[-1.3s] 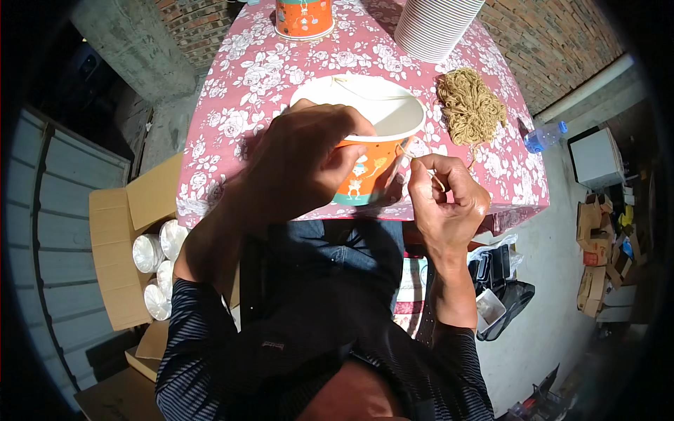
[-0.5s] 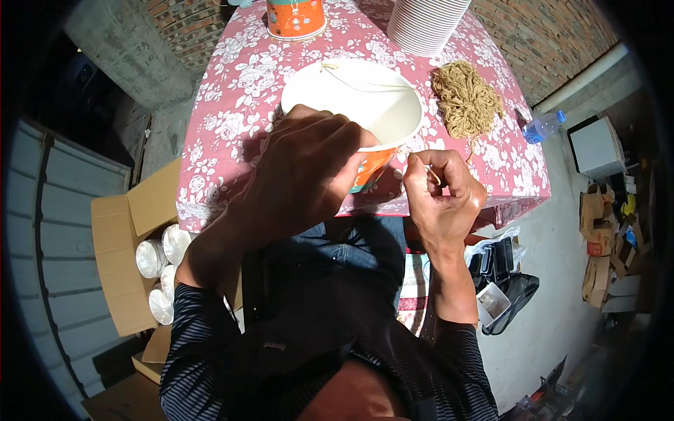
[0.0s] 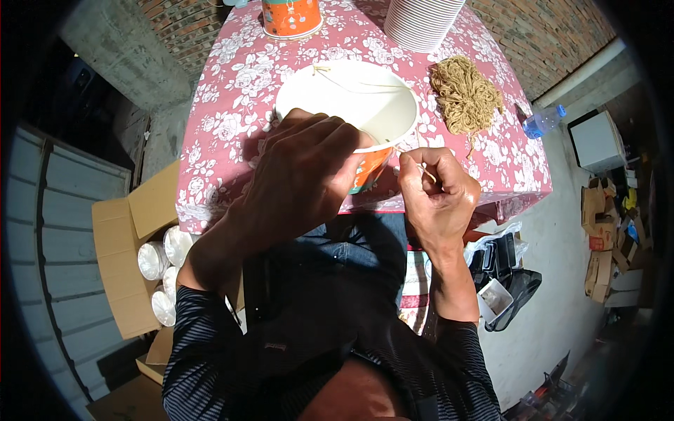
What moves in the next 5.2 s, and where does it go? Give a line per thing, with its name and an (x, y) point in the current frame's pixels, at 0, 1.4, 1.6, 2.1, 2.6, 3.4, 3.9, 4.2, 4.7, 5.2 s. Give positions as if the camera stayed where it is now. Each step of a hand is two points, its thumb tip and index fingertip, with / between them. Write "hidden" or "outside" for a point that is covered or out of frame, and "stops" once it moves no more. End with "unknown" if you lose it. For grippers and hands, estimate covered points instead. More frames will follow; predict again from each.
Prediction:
orange paper bucket: (352, 120) (330, 143) (330, 138) (327, 137) (314, 135) (324, 164) (327, 162) (328, 153) (324, 160) (324, 157)
piece of tan twine: (428, 173) (363, 117) (370, 115) (367, 113) (361, 116) (388, 139) (384, 148) (388, 142) (381, 147) (394, 115)
left hand: (355, 158)/(362, 146) (366, 172)/(363, 173) (363, 169)/(364, 165) (367, 176)/(357, 176) (339, 148)/(343, 149) (364, 163)/(367, 146) (370, 160)/(378, 142) (361, 176)/(366, 157) (368, 172)/(369, 159) (381, 152)/(376, 156)
right hand: (405, 161)/(411, 164) (390, 172)/(391, 201) (386, 169)/(387, 199) (383, 166)/(384, 191) (360, 174)/(356, 189) (399, 170)/(400, 152) (389, 158)/(390, 152) (397, 160)/(400, 156) (388, 146)/(387, 142) (400, 153)/(400, 139)

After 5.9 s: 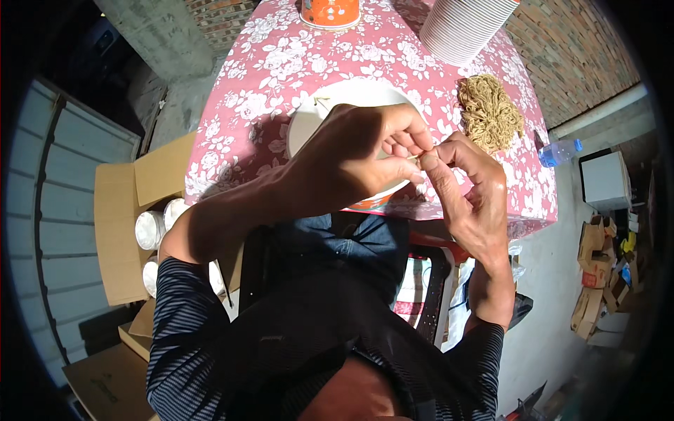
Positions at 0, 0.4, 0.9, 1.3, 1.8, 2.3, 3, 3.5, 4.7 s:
piece of tan twine: (419, 158) (423, 159) (425, 152) (424, 154) (426, 157) (423, 159) (439, 155) (433, 145) (384, 121)
left hand: (414, 173)/(418, 150) (411, 168)/(409, 148) (410, 161)/(406, 149) (402, 153)/(399, 143) (405, 158)/(401, 160) (413, 152)/(406, 160) (425, 158)/(414, 165) (408, 161)/(417, 156) (344, 78)/(347, 72)
right hand: (429, 163)/(432, 165) (434, 167)/(427, 163) (419, 167)/(424, 162) (421, 169)/(424, 170) (423, 166)/(426, 165) (424, 172)/(430, 160) (432, 165)/(440, 161) (447, 153)/(449, 157) (376, 212)/(412, 156)

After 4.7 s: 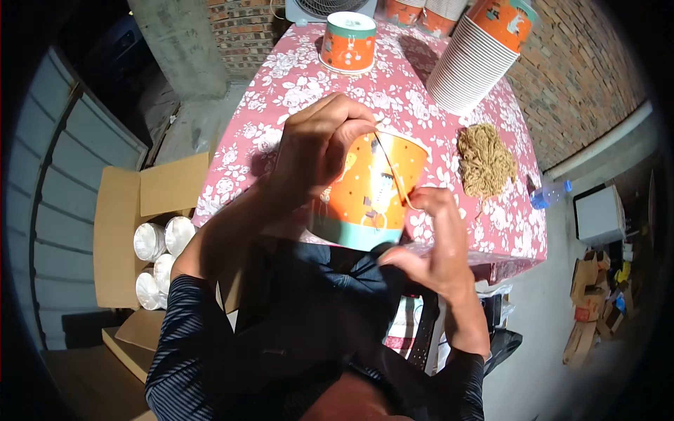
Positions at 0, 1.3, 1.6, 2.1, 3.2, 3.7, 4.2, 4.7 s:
orange paper bucket: (368, 187) (340, 39) (352, 36) stops
orange paper bucket: (503, 21) (503, 21) (514, 20) (503, 23) hidden (432, 73) (382, 129) (380, 128)
left hand: (362, 128)/(365, 123) (302, 122)/(297, 107) (296, 126)/(294, 113) (475, 58)/(483, 50) (482, 50)/(483, 37) (419, 87)/(429, 77) (366, 181)/(394, 163) (374, 176)/(388, 161)
right hand: (380, 248)/(415, 201) (360, 21)/(364, 21) outside outside/(516, 2) unknown

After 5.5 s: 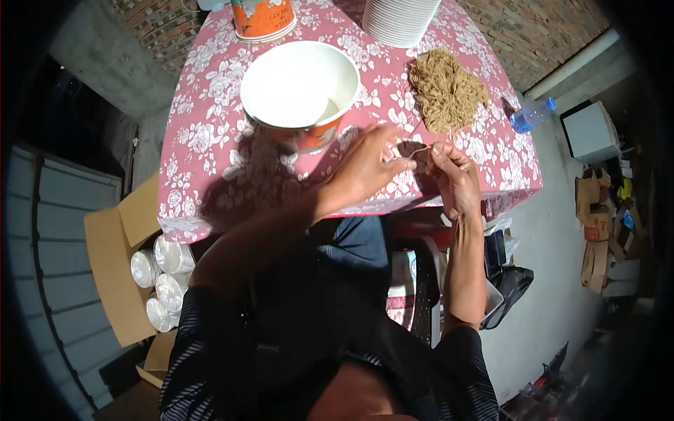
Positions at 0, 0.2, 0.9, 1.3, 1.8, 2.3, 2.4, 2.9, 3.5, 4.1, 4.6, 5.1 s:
orange paper bucket: (300, 97) (300, 97) (300, 97) (300, 97) (300, 97) (300, 109) (299, 110) (301, 110) (296, 106) (295, 108) stops
piece of tan twine: (420, 151) (427, 151) (415, 164) (390, 172) (364, 172) (339, 158) (336, 157) (333, 155) (337, 149) (329, 136) (334, 141) (324, 140)
left hand: (410, 165)/(404, 136) (416, 163)/(413, 152) (407, 174)/(406, 180) (379, 189)/(375, 199) (303, 176)/(312, 156) (302, 157)/(307, 125) (301, 157)/(307, 125) (306, 157)/(308, 125) (313, 150)/(322, 120) (318, 133)/(331, 124) (318, 134)/(318, 130) (304, 130)/(315, 121)
right hand: (436, 149)/(431, 151) (435, 153)/(430, 157) (425, 157)/(420, 161) (397, 182)/(393, 157) (370, 188)/(370, 186) (343, 169)/(344, 168) (341, 168)/(342, 165) (335, 165)/(338, 162) (335, 155)/(339, 154) (335, 150)/(338, 150) (342, 144)/(347, 138) (346, 147)/(350, 126)

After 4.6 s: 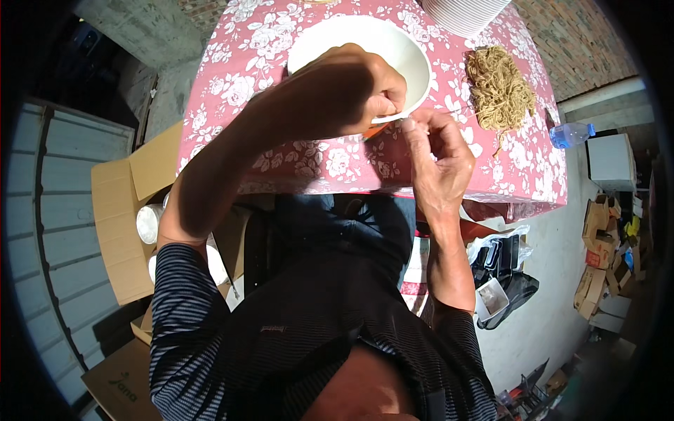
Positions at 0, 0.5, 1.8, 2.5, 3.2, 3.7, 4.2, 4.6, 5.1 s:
orange paper bucket: (360, 72) (361, 77) (360, 78) (365, 78) (370, 78) (384, 85) (387, 90) (381, 85) (381, 86)
piece of tan twine: (402, 118) (393, 114) (395, 114) (400, 112) (438, 122) (454, 141) (449, 145) (445, 144) (438, 133)
left hand: (389, 107)/(387, 102) (373, 99)/(385, 92) (379, 106)/(400, 100) (389, 102)/(389, 98) (428, 116)/(425, 111) (430, 137)/(421, 146) (434, 150)/(423, 155) (432, 135)/(421, 143) (429, 145)/(445, 128)
right hand: (410, 123)/(414, 117) (415, 126)/(422, 106) (403, 129)/(414, 104) (408, 126)/(421, 102) (440, 146)/(445, 123) (462, 127)/(468, 121) (472, 135)/(471, 131) (453, 149)/(453, 136) (438, 156)/(435, 161)

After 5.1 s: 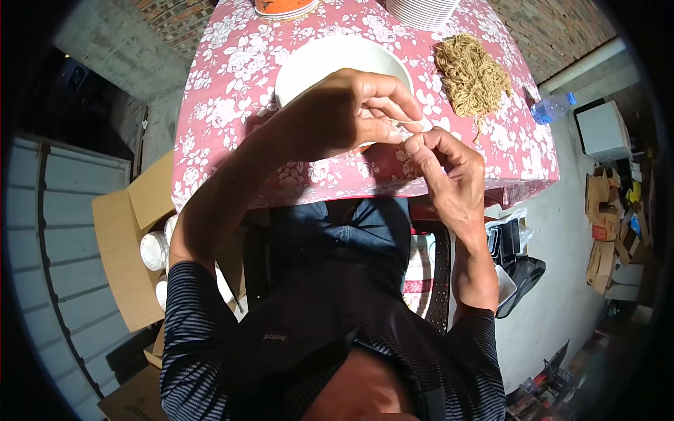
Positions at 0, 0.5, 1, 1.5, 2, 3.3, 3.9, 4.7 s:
piece of tan twine: (405, 124) (416, 131) (401, 129) (404, 133) (405, 130) (408, 132) (410, 132) (410, 150)
left hand: (397, 137)/(411, 118) (401, 132)/(404, 124) (398, 123)/(395, 119) (394, 124)/(394, 119) (393, 130)/(396, 123) (399, 131)/(405, 104) (400, 128)/(401, 101) (398, 155)/(396, 144)
right hand: (410, 147)/(408, 152) (422, 134)/(414, 123) (402, 136)/(401, 134) (408, 139)/(407, 136) (407, 137)/(407, 133) (409, 143)/(414, 134) (414, 140)/(418, 135) (419, 156)/(416, 155)

